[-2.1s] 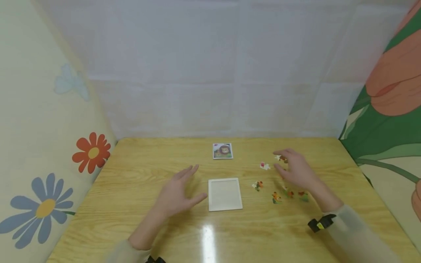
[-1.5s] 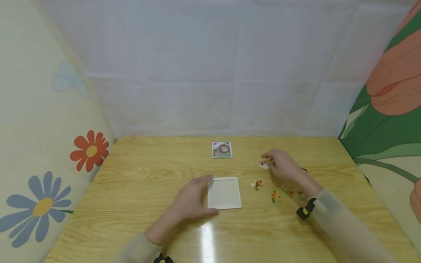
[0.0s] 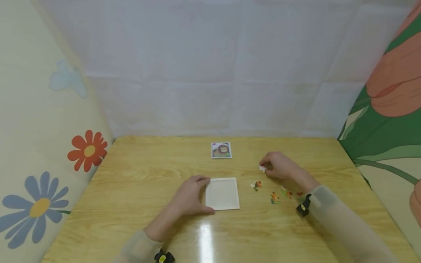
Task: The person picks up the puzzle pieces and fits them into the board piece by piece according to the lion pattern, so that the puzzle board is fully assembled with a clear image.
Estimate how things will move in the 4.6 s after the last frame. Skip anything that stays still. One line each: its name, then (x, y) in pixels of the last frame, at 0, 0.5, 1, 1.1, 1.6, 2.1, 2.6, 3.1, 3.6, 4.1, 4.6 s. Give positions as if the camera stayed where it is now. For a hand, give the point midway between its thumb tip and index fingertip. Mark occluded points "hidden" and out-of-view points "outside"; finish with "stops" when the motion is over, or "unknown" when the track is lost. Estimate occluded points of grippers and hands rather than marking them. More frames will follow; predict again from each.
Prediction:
white puzzle piece with pink mark: (262, 169) (263, 165) (255, 162) (253, 163) (239, 167) (229, 175) (221, 180) (218, 182) (215, 183) stops
right hand: (249, 166) (249, 163) (241, 162) (238, 162) (226, 166) (216, 173) (208, 178) (206, 180) stops

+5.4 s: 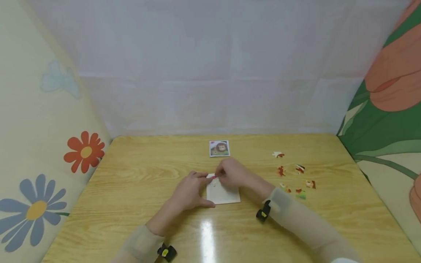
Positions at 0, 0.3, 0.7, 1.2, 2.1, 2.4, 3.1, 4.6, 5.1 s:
white puzzle piece with red-brown mane patch: (278, 154) (278, 154) (278, 154) (278, 154) (277, 155) (277, 154) (266, 151) (239, 170) (232, 169)
right hand: (205, 175) (219, 162) (249, 145) (264, 147) (263, 155) (263, 154) (251, 152) (226, 170) (219, 170)

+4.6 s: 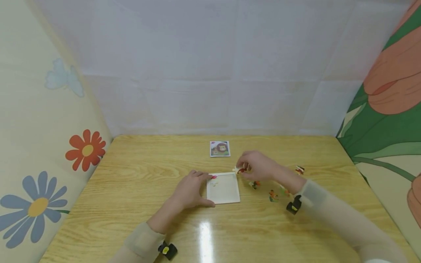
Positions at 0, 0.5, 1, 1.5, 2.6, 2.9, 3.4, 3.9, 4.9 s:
white puzzle piece with red-brown mane patch: (239, 170) (232, 169) (226, 175) (223, 178) stops
right hand: (226, 170) (219, 170) (213, 175) (211, 178) (210, 179) (209, 179) (208, 179) (208, 179) (245, 150)

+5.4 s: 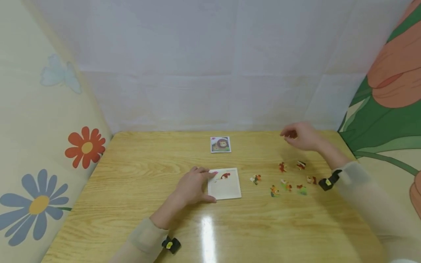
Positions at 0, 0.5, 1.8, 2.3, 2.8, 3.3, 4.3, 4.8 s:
puzzle piece with dark green corner and red mane: (301, 165) (301, 165) (300, 164) (299, 162) (295, 163) (292, 158) (247, 165) (234, 173)
right hand: (268, 137) (282, 143) (285, 164) (284, 162) (281, 163) (277, 158) (234, 165) (220, 173)

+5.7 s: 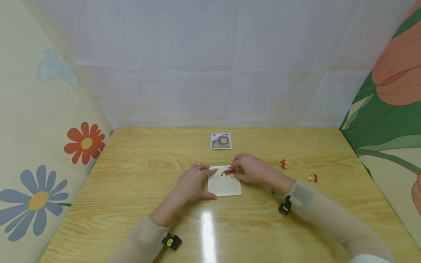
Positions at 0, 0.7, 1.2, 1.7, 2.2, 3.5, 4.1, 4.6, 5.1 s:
white, green and orange puzzle piece: (256, 176) (256, 176) (256, 176) (256, 176) (255, 176) (242, 169) (221, 179) (216, 180) (215, 180)
right hand: (218, 173) (219, 173) (225, 162) (240, 157) (241, 173) (227, 171) (209, 178) (204, 180) (203, 180)

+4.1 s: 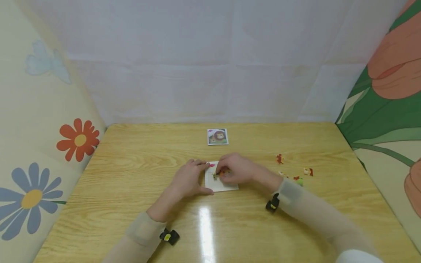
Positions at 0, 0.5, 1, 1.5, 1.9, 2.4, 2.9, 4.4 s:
right hand: (206, 174) (200, 176) (200, 176) (200, 176) (200, 176) (206, 170) (237, 147) (266, 158)

